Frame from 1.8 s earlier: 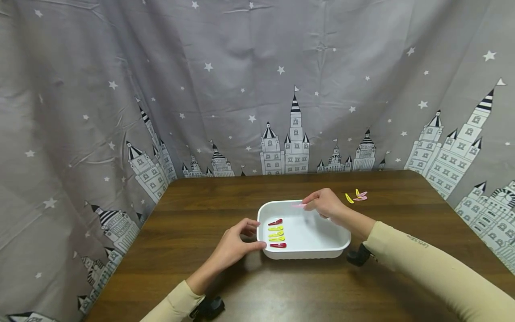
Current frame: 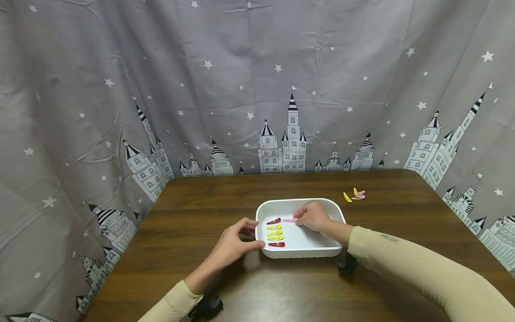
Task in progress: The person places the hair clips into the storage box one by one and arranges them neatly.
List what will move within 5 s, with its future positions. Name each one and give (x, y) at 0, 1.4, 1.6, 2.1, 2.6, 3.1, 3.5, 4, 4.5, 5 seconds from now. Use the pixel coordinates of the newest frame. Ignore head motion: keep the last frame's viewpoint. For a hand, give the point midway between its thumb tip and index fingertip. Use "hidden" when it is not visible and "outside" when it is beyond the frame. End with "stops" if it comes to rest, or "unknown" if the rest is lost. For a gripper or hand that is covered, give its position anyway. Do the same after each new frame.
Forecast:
right hand: (285, 221) (286, 221) (286, 221) (288, 218) (296, 209) (312, 194) (324, 188) (335, 189) (339, 195) (340, 199)

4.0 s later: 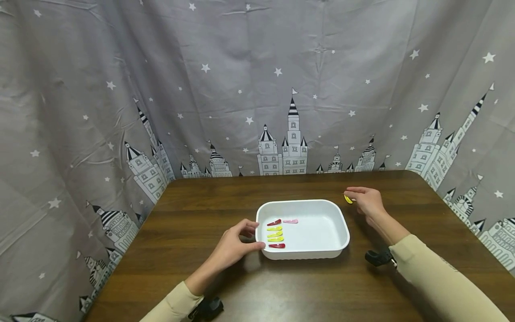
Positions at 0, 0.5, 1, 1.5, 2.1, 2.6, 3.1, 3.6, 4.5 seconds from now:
right hand: (336, 191) (340, 196) (340, 200) stops

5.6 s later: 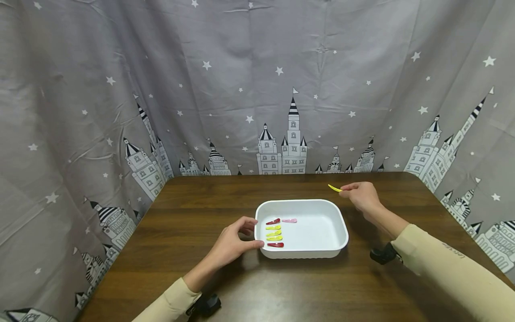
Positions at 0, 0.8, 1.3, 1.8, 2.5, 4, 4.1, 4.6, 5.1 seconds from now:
yellow hair clip: (335, 189) (317, 195) (307, 202) (299, 210) (294, 218) (291, 226) stops
right hand: (331, 192) (313, 197) (303, 203) (295, 212) (289, 220) (287, 225) (287, 225) (286, 222) (295, 209)

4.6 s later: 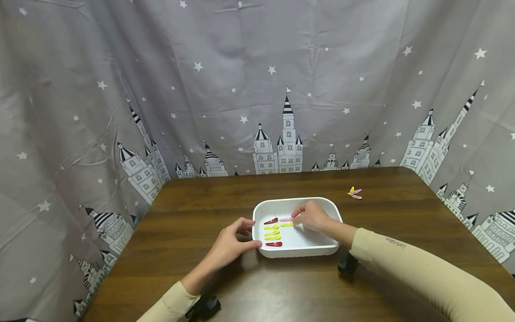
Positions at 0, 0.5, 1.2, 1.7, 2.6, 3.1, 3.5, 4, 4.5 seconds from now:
right hand: (284, 221) (292, 208) (312, 191) (329, 187) (350, 189) (351, 194) stops

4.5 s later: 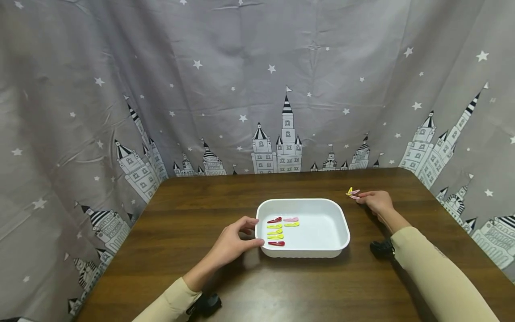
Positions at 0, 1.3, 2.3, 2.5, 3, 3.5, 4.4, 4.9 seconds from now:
pink hair clip: (355, 197) (356, 198) (346, 191) (343, 190) (333, 192) (322, 196) (307, 208) (296, 216)
right hand: (347, 198) (349, 200) (342, 192) (340, 192) (330, 194) (319, 198) (301, 207) (293, 216)

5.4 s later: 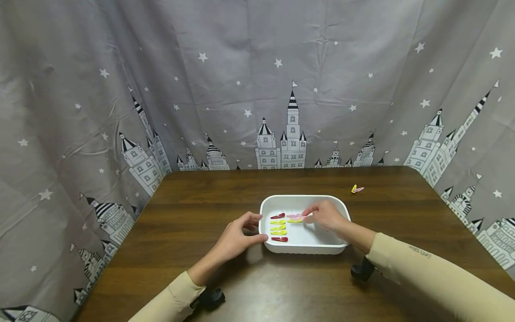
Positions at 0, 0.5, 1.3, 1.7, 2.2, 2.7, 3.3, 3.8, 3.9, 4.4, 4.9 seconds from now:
right hand: (294, 218) (292, 223) (292, 226) (292, 222) (298, 206) (313, 188) (337, 182) (352, 186) (353, 187) (355, 192) (350, 190)

